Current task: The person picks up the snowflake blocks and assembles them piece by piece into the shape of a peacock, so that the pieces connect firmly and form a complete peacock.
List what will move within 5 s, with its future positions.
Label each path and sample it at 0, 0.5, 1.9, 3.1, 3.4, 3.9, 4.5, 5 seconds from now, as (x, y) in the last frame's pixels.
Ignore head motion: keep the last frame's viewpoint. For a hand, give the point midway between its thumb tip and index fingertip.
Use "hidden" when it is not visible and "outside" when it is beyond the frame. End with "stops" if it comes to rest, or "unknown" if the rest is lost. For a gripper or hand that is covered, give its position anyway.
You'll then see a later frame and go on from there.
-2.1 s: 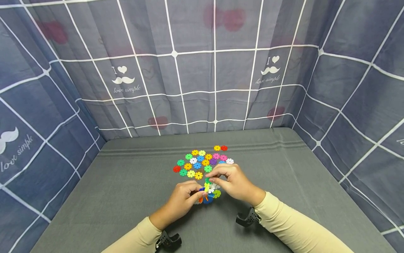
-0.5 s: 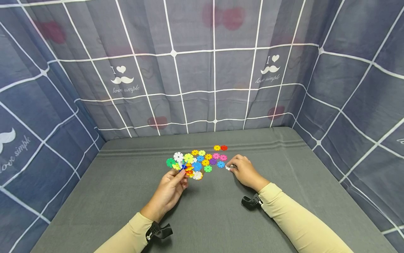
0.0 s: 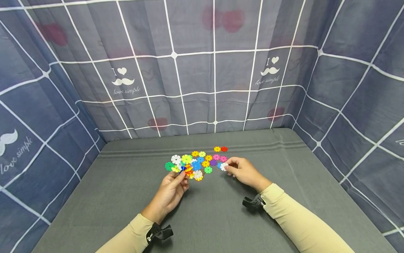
multicolored snowflake block assembly: (184, 167) (186, 168) (188, 176) (190, 174) (190, 175) (191, 175) stops
white snowflake block: (224, 167) (210, 175) (209, 176) (209, 177) (210, 179) (212, 180) stops
blue snowflake block: (220, 165) (220, 165) (220, 165) (220, 165) (220, 165) (222, 176) (213, 174) (211, 179)
left hand: (182, 173) (184, 175) (191, 179) (193, 177) (193, 178) (194, 180) (195, 180) (197, 183)
right hand: (223, 170) (208, 176) (207, 179) (225, 165) (220, 173) (221, 179) (212, 176) (210, 182)

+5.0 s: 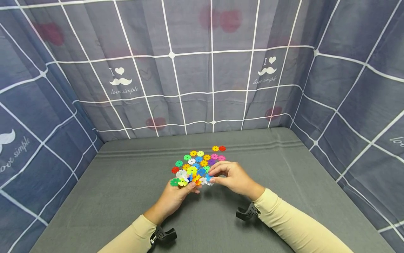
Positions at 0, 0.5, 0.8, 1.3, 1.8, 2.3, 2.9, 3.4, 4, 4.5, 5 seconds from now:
blue snowflake block: (209, 179) (204, 182) (202, 179) (202, 182) (203, 178) (205, 176) (203, 177) (202, 180) (202, 181) (199, 182) (199, 184)
pink snowflake block: (222, 158) (222, 158) (222, 158) (222, 158) (221, 158) (221, 158) (216, 170) (206, 172) (204, 173) (202, 175) (201, 177)
right hand: (208, 181) (204, 187) (202, 186) (202, 188) (214, 170) (222, 162) (214, 172) (204, 174) (201, 174) (200, 176) (199, 178)

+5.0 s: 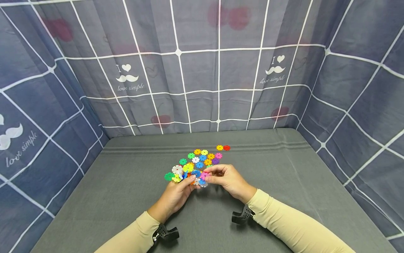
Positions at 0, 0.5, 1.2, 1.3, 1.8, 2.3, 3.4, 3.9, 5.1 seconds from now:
pink snowflake block: (205, 176) (202, 178) (200, 177) (200, 177) (201, 178) (202, 180) stops
light green snowflake block: (210, 167) (210, 167) (210, 167) (210, 167) (210, 167) (215, 173) (205, 177) stops
right hand: (203, 177) (200, 180) (199, 181) (199, 179) (213, 170) (214, 179) (204, 179) (203, 182) (214, 162)

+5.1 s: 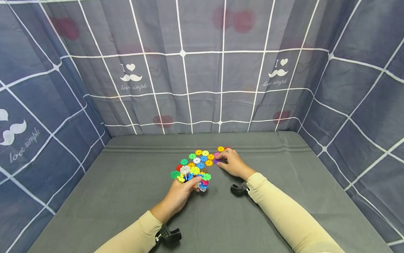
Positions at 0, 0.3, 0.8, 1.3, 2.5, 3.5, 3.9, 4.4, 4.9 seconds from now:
pink snowflake block: (205, 183) (205, 184) (203, 182) (198, 179) hidden (198, 179) (198, 180) (198, 181) (202, 184)
light green snowflake block: (206, 177) (207, 178) (204, 177) (198, 175) hidden (200, 174) (201, 175) (202, 177) (205, 180)
purple snowflake block: (216, 161) (217, 167) (211, 164) (200, 168) (199, 178) (196, 169) (197, 170) (199, 172) (202, 177)
yellow snowflake block: (203, 175) (203, 175) (203, 175) (203, 175) (203, 175) (203, 175) (204, 182) (207, 165) (204, 171)
left hand: (200, 178) (200, 178) (198, 179) (193, 176) (194, 179) (190, 173) (190, 174) (190, 176) (191, 172)
right hand: (215, 163) (215, 169) (210, 168) (201, 173) (197, 182) (200, 178) (203, 184) (205, 163) (202, 168)

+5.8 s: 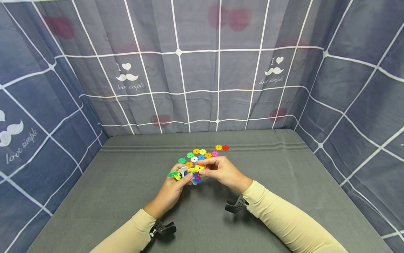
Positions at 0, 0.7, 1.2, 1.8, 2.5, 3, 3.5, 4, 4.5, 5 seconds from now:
multicolored snowflake block assembly: (187, 174) (186, 176) (187, 177) (180, 170) (181, 171) (184, 172) (185, 175) (186, 176) (187, 177) (178, 168)
light green snowflake block: hidden (202, 182) (202, 184) (194, 169) (196, 171) (199, 175) hidden hidden hidden (193, 171)
yellow snowflake block: (200, 169) (199, 173) (199, 175) (189, 163) (191, 165) (195, 168) hidden hidden hidden hidden
brown snowflake block: hidden hidden hidden hidden (207, 168) (200, 165) (198, 169) (198, 171) (199, 174) (185, 157)
left hand: (189, 172) (189, 174) (189, 177) (180, 166) (182, 167) (185, 170) (188, 173) (190, 176) (191, 177) (177, 163)
right hand: (196, 170) (196, 178) (196, 180) (201, 172) (204, 173) (198, 167) (197, 171) (197, 175) (196, 177) (207, 161)

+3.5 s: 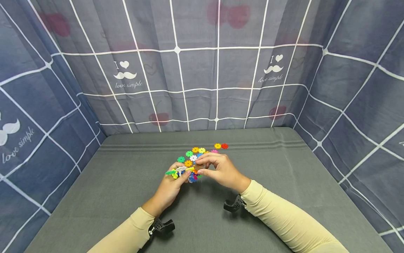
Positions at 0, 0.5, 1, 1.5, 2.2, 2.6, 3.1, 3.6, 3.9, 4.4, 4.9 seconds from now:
multicolored snowflake block assembly: (184, 174) (185, 174) (186, 176) (177, 167) (183, 168) (187, 172) (186, 171) (186, 173) stops
brown snowflake block: (197, 168) (197, 169) (198, 173) (184, 156) (191, 159) (198, 168) hidden hidden hidden hidden hidden
orange snowflake block: (207, 154) (207, 154) (207, 154) (207, 154) (208, 168) (213, 169) (201, 164) (198, 169) (197, 169) (198, 172) (198, 172)
left hand: (187, 172) (189, 174) (190, 176) (176, 162) (184, 164) (189, 172) (190, 173) (189, 174) stops
right hand: (196, 170) (196, 173) (195, 175) (206, 160) (208, 171) (210, 171) (198, 165) (195, 172) (194, 172) (194, 175) (194, 176)

